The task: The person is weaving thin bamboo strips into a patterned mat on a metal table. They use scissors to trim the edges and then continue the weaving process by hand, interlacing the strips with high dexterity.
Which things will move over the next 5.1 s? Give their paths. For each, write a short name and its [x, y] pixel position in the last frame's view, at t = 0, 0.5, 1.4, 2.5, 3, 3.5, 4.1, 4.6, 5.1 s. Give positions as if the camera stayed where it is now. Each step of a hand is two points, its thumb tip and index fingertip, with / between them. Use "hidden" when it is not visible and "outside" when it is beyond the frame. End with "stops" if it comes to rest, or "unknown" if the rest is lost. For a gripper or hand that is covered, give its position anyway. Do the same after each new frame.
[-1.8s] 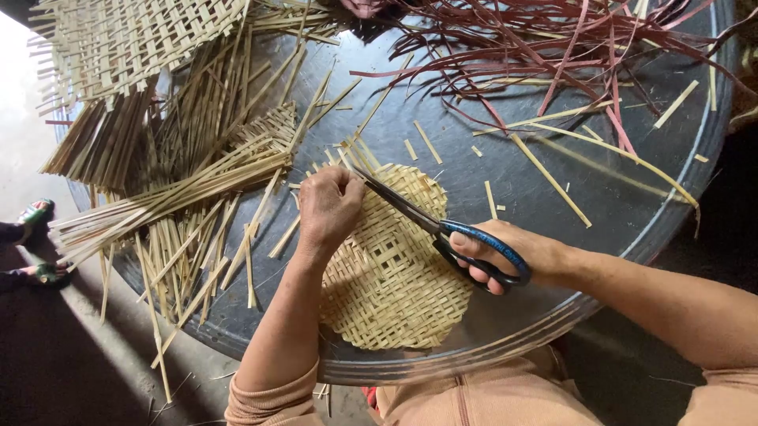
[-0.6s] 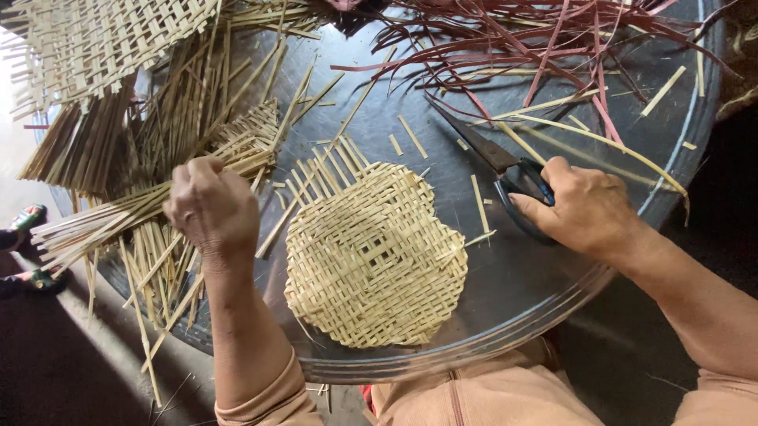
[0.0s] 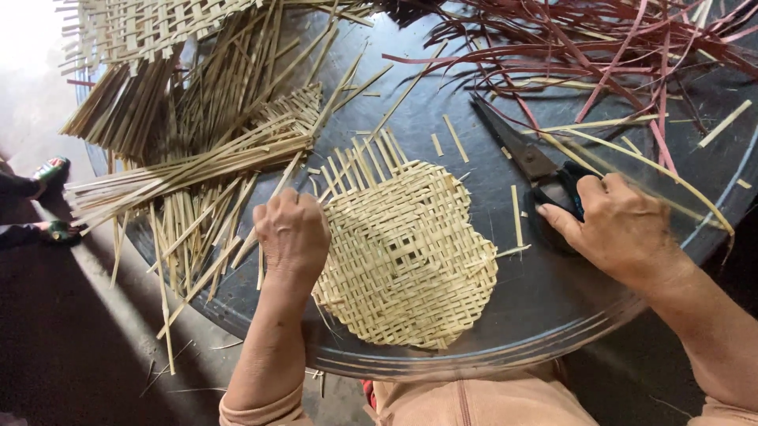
long thin bamboo strip: [365, 143] [328, 119] [547, 100] [426, 123] [449, 152] [345, 200] [511, 153] [625, 121] [623, 131]
left hand: [302, 206]/[307, 223] [286, 189]/[283, 187] [309, 232]/[321, 218] [348, 125]/[325, 136] [445, 152]/[432, 163] [476, 184]/[464, 178] [417, 173]/[421, 171] [430, 166]/[425, 176] [460, 199]/[464, 165]
right hand: [543, 209]/[592, 202] [557, 197]/[607, 184] [416, 171]/[427, 162] [512, 113]/[519, 121] [496, 128]/[507, 138] [493, 157]/[497, 129] [525, 91]/[548, 113] [482, 140]/[497, 153] [498, 165]/[514, 178]

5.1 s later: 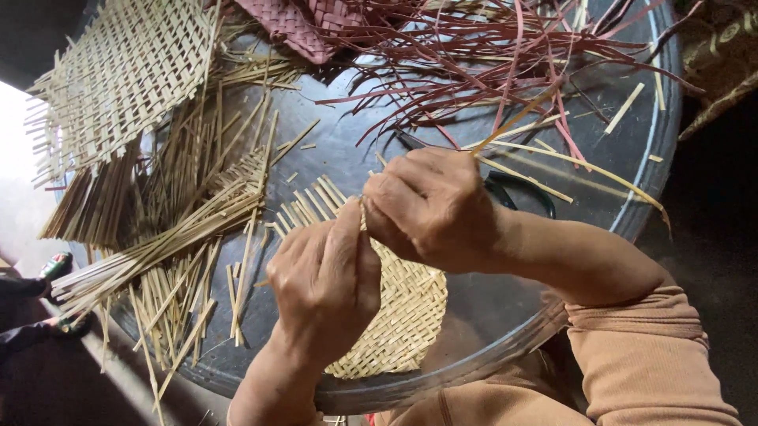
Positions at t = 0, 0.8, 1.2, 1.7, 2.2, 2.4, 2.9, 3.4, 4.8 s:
long thin bamboo strip: [474, 151] [477, 164] [471, 162] [475, 158] [432, 191] [422, 198] [406, 210] [382, 209] [380, 212]
left hand: [360, 232]/[355, 204] [358, 225]/[356, 218] [377, 247]/[370, 238] [365, 248]/[369, 248] [375, 301]/[392, 313] [212, 270]/[205, 260] [276, 243]/[275, 237] [281, 225]/[287, 219] [273, 214]/[276, 212]
right hand: [364, 203]/[394, 207] [365, 212]/[379, 211] [404, 224]/[395, 238] [388, 248]/[391, 238] [411, 128]/[396, 155] [433, 83]/[419, 111] [358, 221]/[337, 224] [320, 231]/[317, 230] [338, 221]/[320, 222]

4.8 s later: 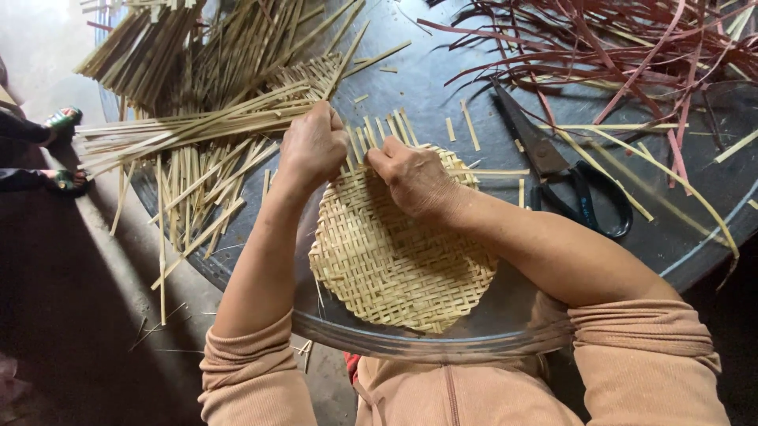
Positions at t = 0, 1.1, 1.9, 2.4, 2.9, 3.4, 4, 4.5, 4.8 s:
small round woven bamboo mat: [403, 237] [397, 232] [399, 236] [401, 237] [402, 241] [410, 248] [416, 251] [417, 253] [412, 260]
long thin bamboo strip: [444, 172] [429, 157] [427, 145] [445, 141] [353, 101] [325, 105] [312, 100] [440, 130] [455, 133]
left hand: [334, 137]/[336, 136] [331, 178]/[337, 138] [342, 188]/[351, 132] [333, 188]/[341, 125] [363, 173]/[364, 163] [353, 170]/[359, 172] [354, 174]/[358, 183] [367, 184]/[365, 189] [372, 202]/[373, 197]
right hand: [394, 168]/[377, 163] [368, 166]/[363, 175] [370, 171]/[359, 170] [395, 158]/[378, 163] [346, 192]/[348, 190] [373, 147]/[367, 144] [366, 160]/[367, 160] [359, 176]/[370, 177] [392, 166]/[375, 141]

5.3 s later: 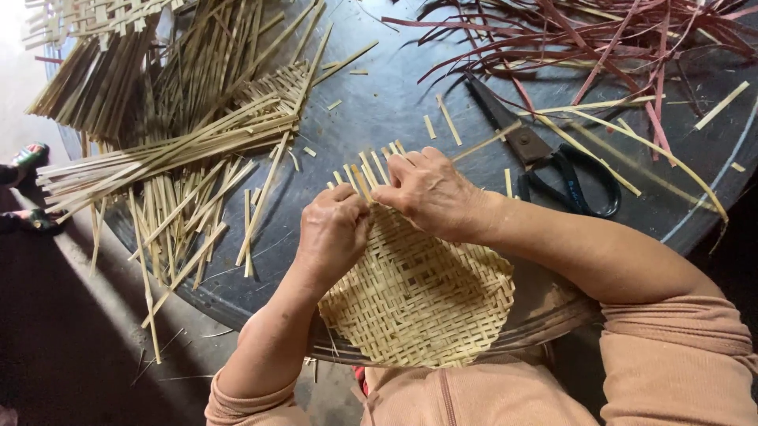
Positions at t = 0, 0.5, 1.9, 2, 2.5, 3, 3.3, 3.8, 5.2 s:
long thin bamboo strip: [456, 157] [469, 173] [341, 146] [343, 147] [361, 119] [469, 175] [494, 167] [497, 165] [382, 164]
left hand: [368, 211]/[362, 223] [369, 216]/[361, 225] [385, 193]/[383, 200] [385, 197]/[383, 201] [387, 195]/[381, 198] [382, 228]/[381, 217] [387, 230]/[385, 224] [401, 217]/[394, 211] [405, 198]/[399, 199]
right hand: [397, 190]/[394, 201] [402, 197]/[401, 207] [384, 169]/[382, 150] [383, 171]/[381, 154] [395, 183]/[396, 188] [393, 210]/[389, 204] [422, 179]/[420, 175] [428, 200]/[425, 190] [394, 163]/[390, 150]

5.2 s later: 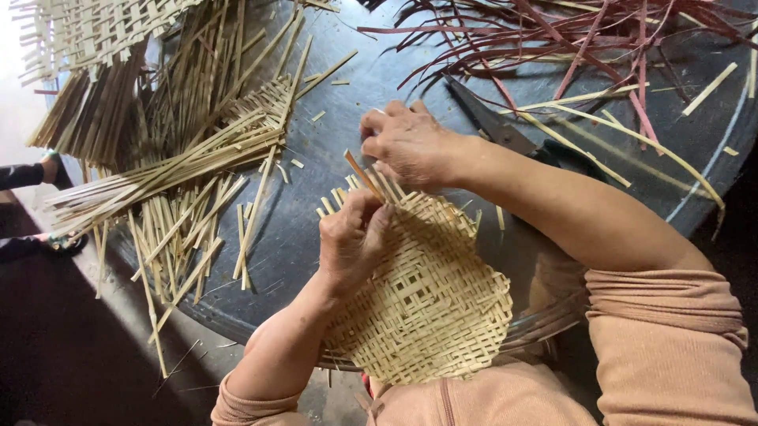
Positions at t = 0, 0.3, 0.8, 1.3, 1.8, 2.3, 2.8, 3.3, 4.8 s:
long thin bamboo strip: [364, 175] [355, 178] [400, 168] [419, 199] [431, 196] [467, 176] hidden hidden [432, 216]
left hand: [389, 206]/[383, 208] [388, 205]/[380, 211] [391, 210]/[389, 210] [393, 224]/[386, 230] [393, 224]/[388, 230] [395, 223]/[388, 227] [395, 216]/[388, 227] [387, 209]/[380, 190] [387, 213]/[382, 180]
right hand: [379, 171]/[375, 159] [380, 177]/[378, 176] [405, 216]/[407, 224] [422, 195]/[411, 185] [438, 198]/[433, 198] [434, 200]/[417, 209] [438, 199]/[443, 200] [416, 225]/[423, 234] [453, 232]/[461, 235]

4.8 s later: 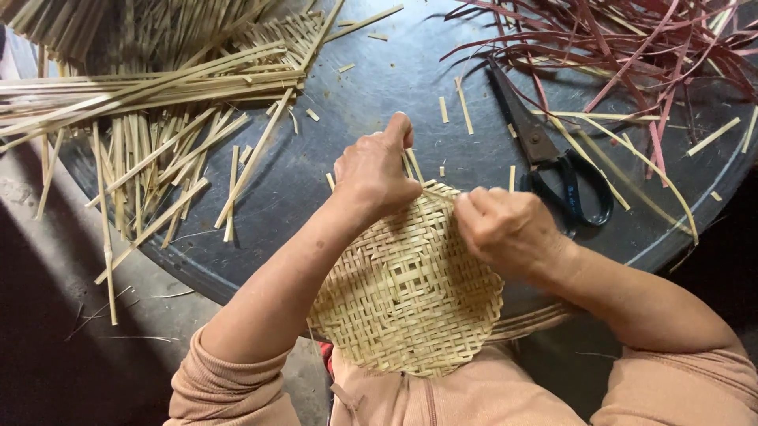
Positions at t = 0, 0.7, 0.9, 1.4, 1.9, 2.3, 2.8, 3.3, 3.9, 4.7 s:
long thin bamboo strip: [443, 198] [428, 211] [423, 215] [476, 140] [551, 35] stops
left hand: [403, 185]/[405, 149] [412, 186]/[408, 143] [411, 185]/[408, 142] [390, 182]/[405, 133] [323, 201]/[308, 181] [346, 218]/[340, 191] [353, 196]/[356, 191] [354, 192]/[362, 187] [358, 199]/[356, 201] [361, 188]/[358, 195]
right hand: [465, 217]/[472, 222] [443, 166]/[450, 175] [446, 222]/[437, 220] [540, 88]/[542, 112] [408, 203]/[392, 187] [422, 210]/[409, 187] [370, 178]/[356, 165] [380, 192]/[384, 191] [389, 190]/[385, 190] [376, 154]/[377, 138]

